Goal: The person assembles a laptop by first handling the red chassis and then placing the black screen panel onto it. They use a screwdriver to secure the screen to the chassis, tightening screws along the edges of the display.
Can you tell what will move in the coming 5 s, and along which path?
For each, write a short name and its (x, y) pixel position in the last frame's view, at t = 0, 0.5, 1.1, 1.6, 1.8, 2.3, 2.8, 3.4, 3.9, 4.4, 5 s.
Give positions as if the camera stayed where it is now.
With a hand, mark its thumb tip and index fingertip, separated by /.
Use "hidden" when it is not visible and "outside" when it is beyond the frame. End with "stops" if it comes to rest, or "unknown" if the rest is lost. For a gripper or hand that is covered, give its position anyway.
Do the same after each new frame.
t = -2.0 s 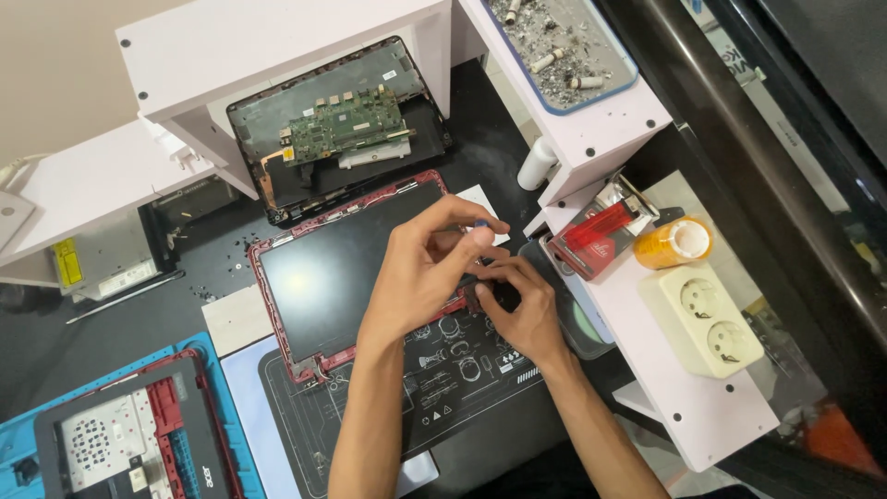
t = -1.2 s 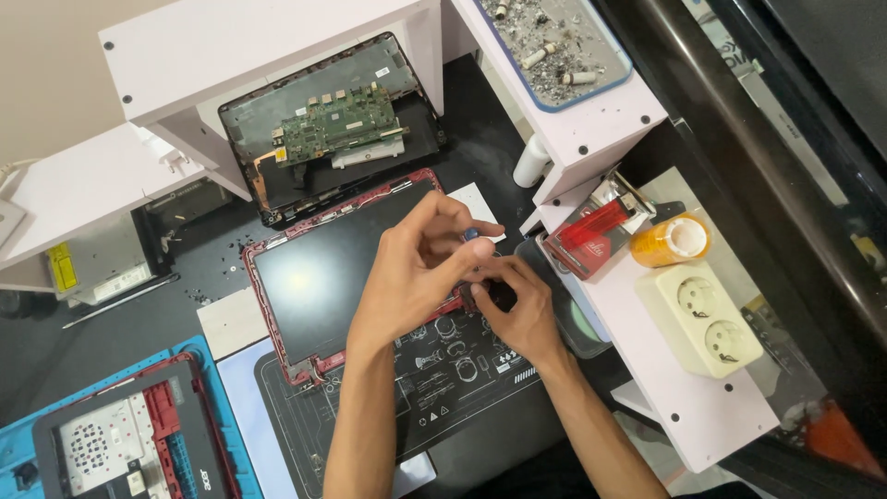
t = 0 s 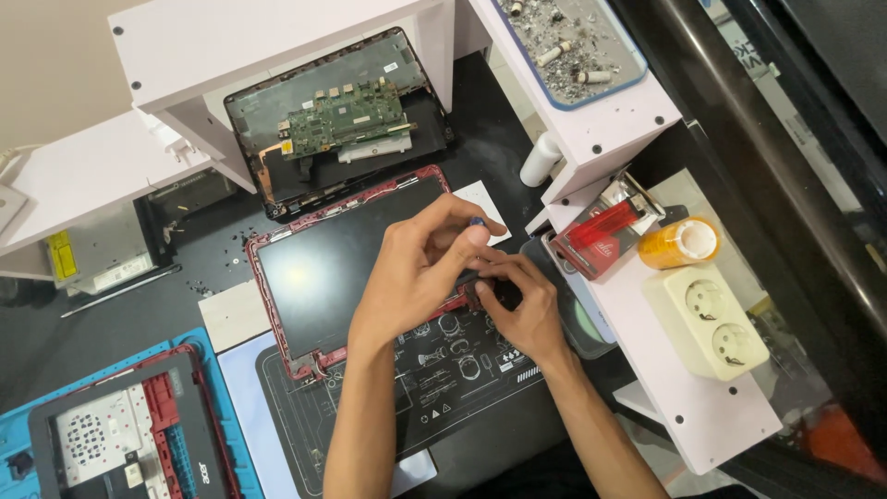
small screwdriver with blue cap: (477, 231) (467, 235) (470, 234) (466, 233) (467, 235) (470, 236) (480, 233) (485, 238) (486, 236) (495, 249) (487, 251)
left hand: (479, 228)/(485, 227) (457, 209)/(473, 217) (458, 211)/(475, 222) (449, 211)/(469, 222) (451, 211)/(472, 223) (463, 213)/(471, 220) (482, 218)/(486, 223) (494, 227)/(507, 205) (494, 232)/(495, 223) (494, 236)/(507, 239) (501, 254)/(493, 247)
right hand: (481, 284)/(480, 269) (488, 279)/(490, 258) (489, 276)/(493, 261) (494, 275)/(493, 270) (494, 274)/(491, 265) (485, 293)/(491, 253) stops

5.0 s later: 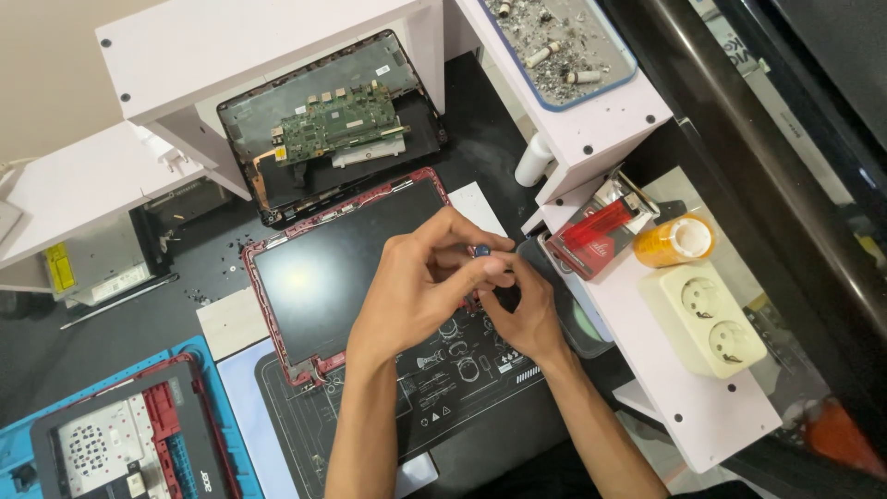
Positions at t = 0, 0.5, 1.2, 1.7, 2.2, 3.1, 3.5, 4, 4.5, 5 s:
small screwdriver with blue cap: (480, 254) (483, 251) (480, 260) (484, 263) (457, 248) (461, 247) (475, 242) (485, 250) (489, 253) (497, 279)
left hand: (494, 257)/(486, 250) (480, 244)/(501, 245) (479, 248)/(499, 248) (480, 250)/(490, 252) (440, 225)/(456, 230) (459, 233)/(461, 231) (483, 241)/(482, 239) (495, 248)/(494, 244) (497, 255)/(502, 246) (521, 289)/(509, 272)
right hand: (483, 286)/(488, 255) (483, 287)/(491, 255) (482, 290)/(489, 253) (482, 286)/(490, 260) (486, 286)/(489, 267) (490, 290)/(492, 260) (512, 299)/(493, 259) (511, 297)/(492, 260) (509, 294)/(493, 264) (503, 279)/(494, 265)

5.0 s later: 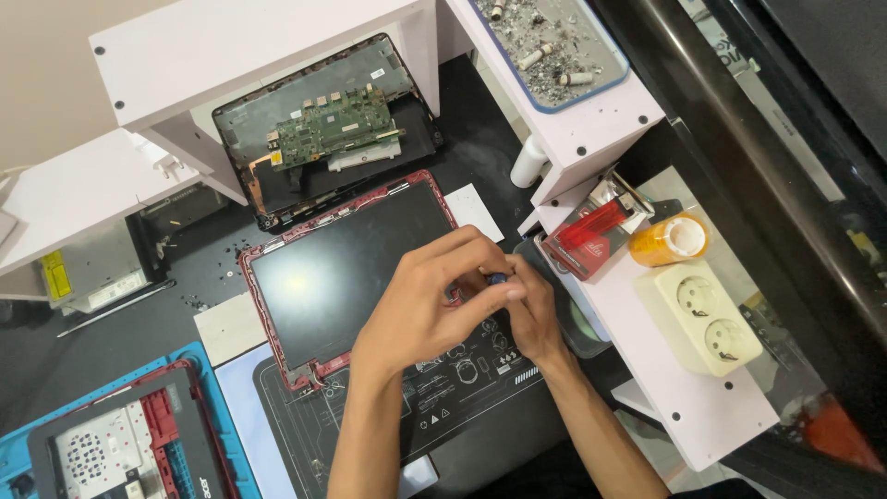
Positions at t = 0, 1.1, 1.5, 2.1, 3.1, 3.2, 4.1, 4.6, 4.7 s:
small screwdriver with blue cap: (493, 280) (485, 269) (489, 278) (487, 284) (489, 283) (479, 279) (473, 269) (456, 261) (457, 260)
left hand: (517, 290)/(505, 273) (500, 266)/(514, 264) (497, 265)/(513, 269) (507, 295)/(483, 277) (491, 275)/(500, 273) (496, 291)/(481, 274) (485, 273)/(477, 263) (443, 246)/(448, 241) (442, 245)/(446, 239)

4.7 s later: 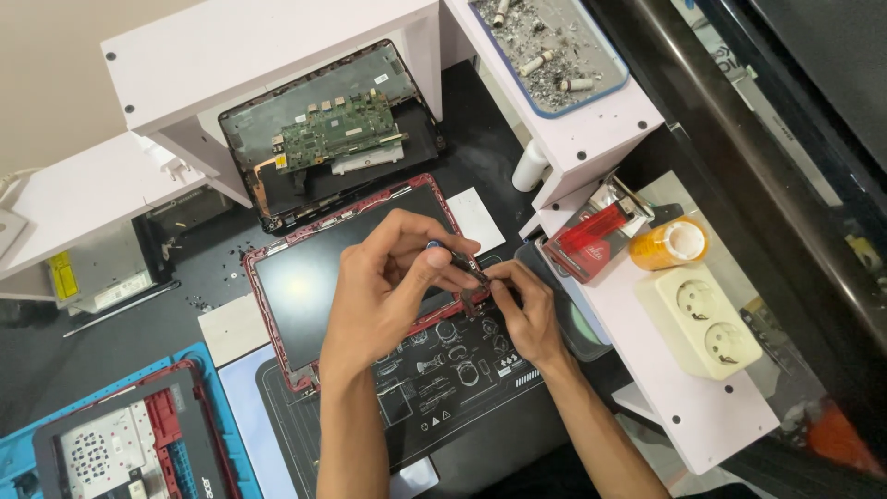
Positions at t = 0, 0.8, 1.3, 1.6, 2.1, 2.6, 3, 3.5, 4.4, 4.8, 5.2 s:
small screwdriver with blue cap: (457, 259) (448, 258) (451, 269) (458, 267) (477, 291) (476, 294) (482, 296) (466, 286) (478, 296) stops
left hand: (443, 244)/(447, 239) (437, 240)/(440, 237) (445, 248)/(448, 244) (467, 253)/(462, 247) (479, 278)/(496, 277) (500, 308)/(473, 295) (487, 287)/(489, 295) (483, 290)/(458, 292) (477, 292)/(491, 287) (479, 290)/(489, 292) (474, 295)/(485, 297)
right hand: (498, 280)/(487, 275) (481, 291)/(487, 282) (455, 327)/(472, 269) (491, 321)/(476, 273) (489, 306)/(481, 271) (473, 311)/(479, 287) (473, 303)/(485, 279) (470, 303)/(484, 277) (474, 300)/(484, 281) (469, 303)/(481, 282) (466, 307)/(480, 278)

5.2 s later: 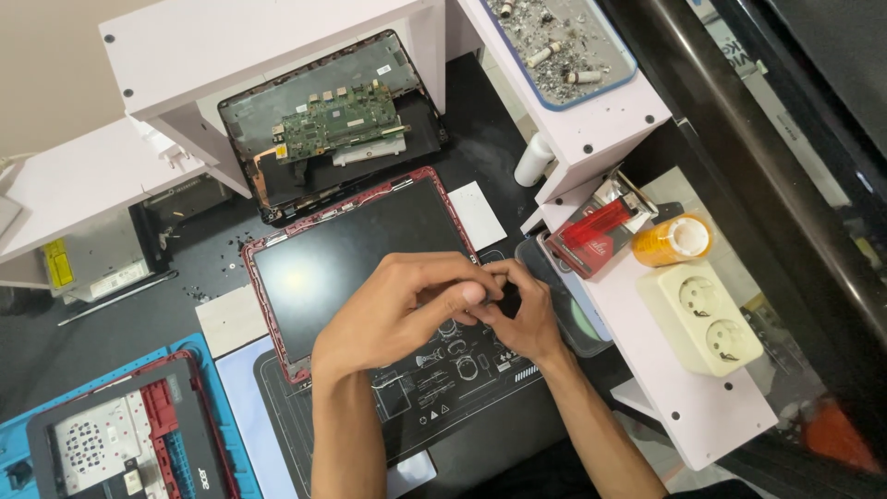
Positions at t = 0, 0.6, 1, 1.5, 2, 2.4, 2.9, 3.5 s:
small screwdriver with blue cap: (481, 292) (471, 286) (472, 284) (473, 282) (469, 284) (459, 275) (446, 269) (449, 271)
left hand: (479, 288)/(489, 290) (482, 296)/(478, 286) (479, 290)/(483, 279) (480, 291)/(490, 280) (480, 298)/(484, 284) (463, 277)/(466, 270) (434, 259)/(447, 258) (437, 260)/(451, 258)
right hand: (468, 301)/(482, 272) (472, 302)/(484, 274) (472, 301)/(485, 274) (474, 300)/(484, 276) (472, 301)/(484, 270) (488, 301)/(483, 270) (475, 291)/(479, 282) (476, 292)/(480, 282)

